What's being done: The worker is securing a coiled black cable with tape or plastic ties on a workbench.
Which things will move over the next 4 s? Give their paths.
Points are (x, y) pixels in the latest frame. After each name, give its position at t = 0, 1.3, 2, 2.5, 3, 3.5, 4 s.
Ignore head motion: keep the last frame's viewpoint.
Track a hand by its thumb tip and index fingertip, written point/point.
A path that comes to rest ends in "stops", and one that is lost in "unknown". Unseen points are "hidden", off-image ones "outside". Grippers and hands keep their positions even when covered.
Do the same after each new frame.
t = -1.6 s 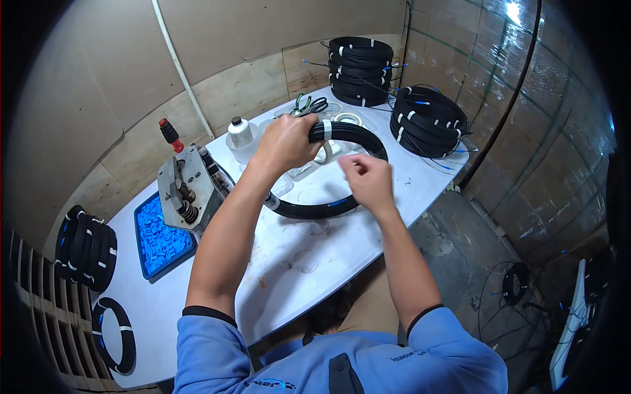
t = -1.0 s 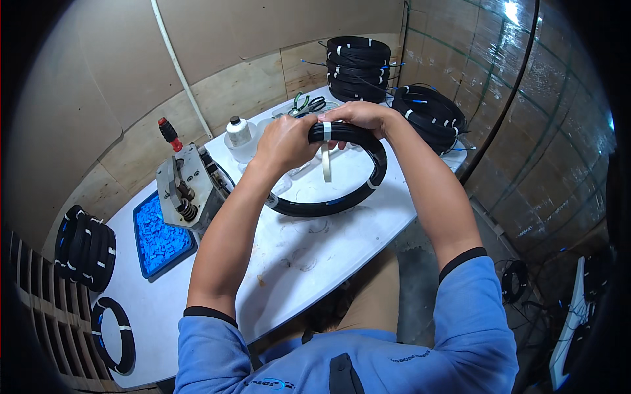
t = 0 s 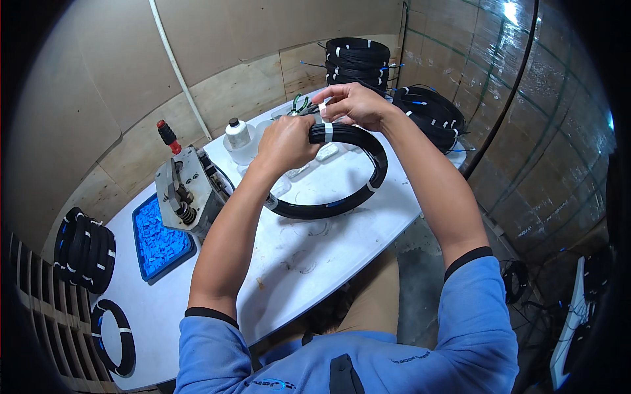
roll of white masking tape: (323, 111) (322, 97) (321, 128) (321, 154) (325, 157) (333, 160) (332, 169)
right hand: (324, 114)/(315, 103) (320, 100)/(314, 89) (339, 166)/(335, 165) (340, 135)/(334, 143) (325, 137)/(330, 136) (332, 141)/(330, 139) (331, 137)/(330, 141)

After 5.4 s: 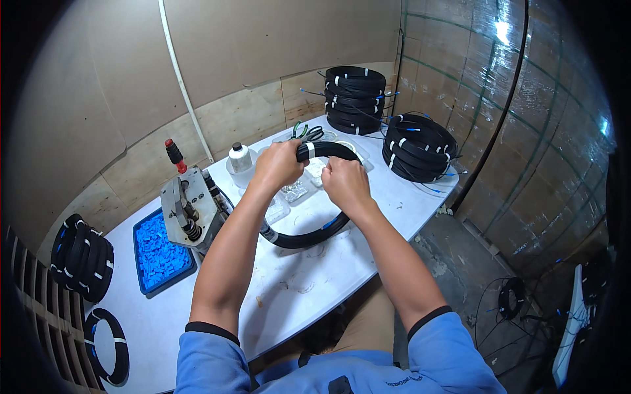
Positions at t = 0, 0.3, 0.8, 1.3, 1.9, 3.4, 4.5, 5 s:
black coiled cable with white tape bands: (311, 194) (309, 194) (314, 194) (319, 194) (323, 197) (325, 196) stops
roll of white masking tape: (328, 172) (357, 156) (346, 149) (350, 163) (344, 141) hidden hidden hidden
left hand: (302, 162)/(299, 153) (316, 163)/(297, 155) (340, 158)/(305, 163) (344, 172)/(312, 165) (315, 183)/(309, 176) (317, 171)/(312, 161) (313, 172)/(307, 161) (313, 168)/(307, 159)
right hand: (327, 169)/(333, 172) (353, 143)/(356, 137) (349, 144)/(354, 131) (357, 139)/(349, 128) (350, 149)/(343, 129) (333, 173)/(338, 161) (333, 173)/(338, 164) (338, 166)/(340, 160)

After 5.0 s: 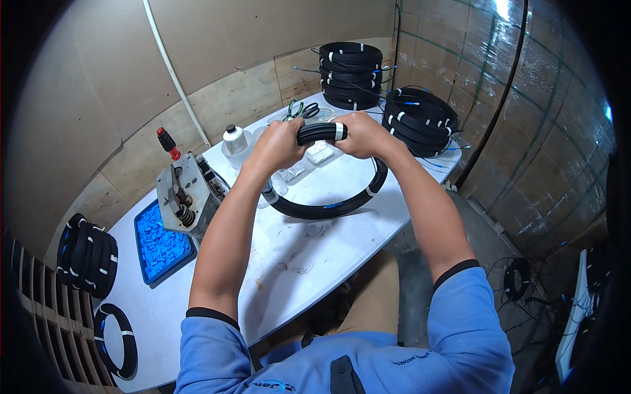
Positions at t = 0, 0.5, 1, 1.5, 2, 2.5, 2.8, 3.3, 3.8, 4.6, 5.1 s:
black coiled cable with white tape bands: (323, 170) (323, 170) (331, 162) (325, 167) (328, 150) (326, 153) (320, 154) (318, 144) (315, 146) (325, 137) (316, 132)
left hand: (308, 144)/(301, 136) (307, 139)/(300, 131) (289, 168)/(281, 160) (283, 158)/(275, 161) (282, 161)/(279, 170) (280, 158)/(277, 165) (270, 153)/(269, 163) (268, 147)/(265, 162) (264, 148)/(261, 165) (229, 151)/(260, 144) (263, 150)/(262, 164)
right hand: (333, 141)/(336, 135) (336, 138)/(337, 134) (364, 137)/(365, 135) (366, 139)/(370, 142) (377, 132)/(385, 139) (377, 139)/(378, 148) (381, 139)/(378, 142) (393, 145)/(374, 146) (390, 141)/(374, 146) (380, 152)/(385, 151) (373, 157)/(377, 155)

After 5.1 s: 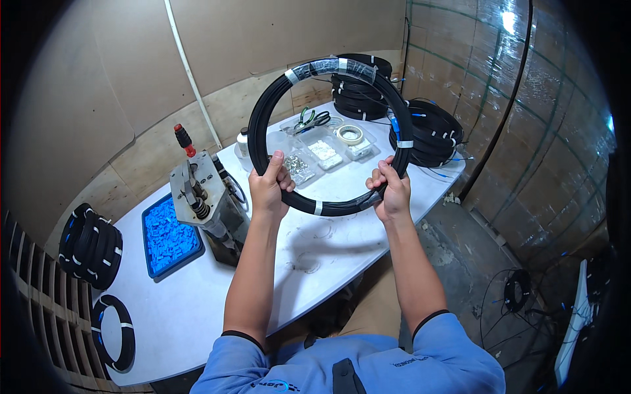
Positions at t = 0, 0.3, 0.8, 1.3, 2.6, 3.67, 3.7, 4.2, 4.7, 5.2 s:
black coiled cable with white tape bands: (330, 137) (330, 147) (330, 161) (336, 143) (332, 136) (330, 147) (330, 148) (331, 150) (339, 127) (320, 128)
left hand: (279, 151)/(277, 164) (274, 144)/(267, 159) (282, 142)/(272, 152) (257, 169)/(281, 159) (277, 154)/(276, 170) (275, 157)/(270, 175) (276, 158)/(270, 176) (271, 151)/(265, 167) (293, 183)/(301, 174) (284, 173)/(288, 188)
right hand: (381, 163)/(386, 161) (393, 137)/(391, 133) (382, 147)/(388, 152) (388, 151)/(395, 156) (379, 165)/(383, 170) (387, 154)/(387, 162) (388, 153)/(387, 163) (387, 150)/(390, 155) (388, 164)/(394, 165) (386, 153)/(388, 138)

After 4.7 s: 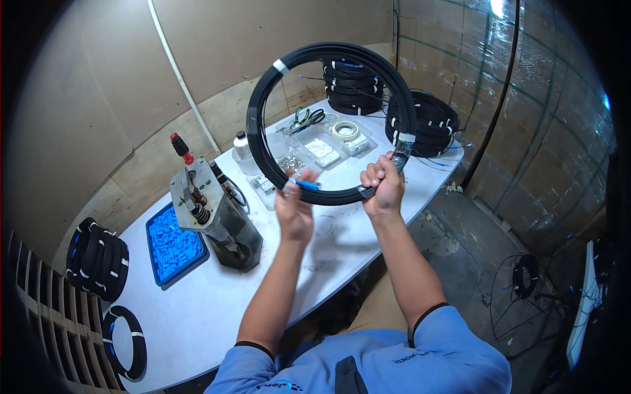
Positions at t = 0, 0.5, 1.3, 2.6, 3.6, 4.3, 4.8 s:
black coiled cable with white tape bands: (330, 123) (311, 126) (316, 141) (318, 148) (320, 128) (317, 141) (316, 145)
left hand: (288, 183)/(296, 174) (279, 174)/(284, 188) (276, 171)/(276, 185) (272, 165)/(268, 177) (286, 180)/(297, 177) (267, 164)/(268, 178) (265, 164)/(266, 180)
right hand: (382, 157)/(388, 158) (379, 145)/(380, 131) (367, 135)/(370, 133) (369, 144)/(373, 138) (368, 160)/(376, 154) (371, 136)/(372, 132) (375, 139)/(374, 142)

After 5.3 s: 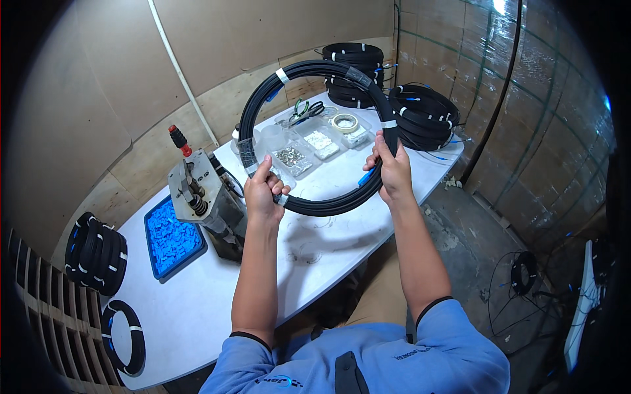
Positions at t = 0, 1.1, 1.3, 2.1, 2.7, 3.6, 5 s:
black coiled cable with white tape bands: (317, 138) (323, 138) (322, 127) (311, 128) (311, 131) (315, 137) (323, 122)
left hand: (266, 155)/(266, 170) (256, 153)/(269, 160) (282, 177)/(299, 172) (264, 160)/(263, 175) (261, 160)/(261, 178) (261, 157)/(259, 174) (240, 153)/(256, 146)
right hand: (380, 135)/(377, 135) (376, 151)/(380, 143) (370, 155)/(376, 147) (389, 122)/(381, 119) (370, 136)/(372, 129) (378, 123)/(379, 137) (394, 129)/(393, 148)

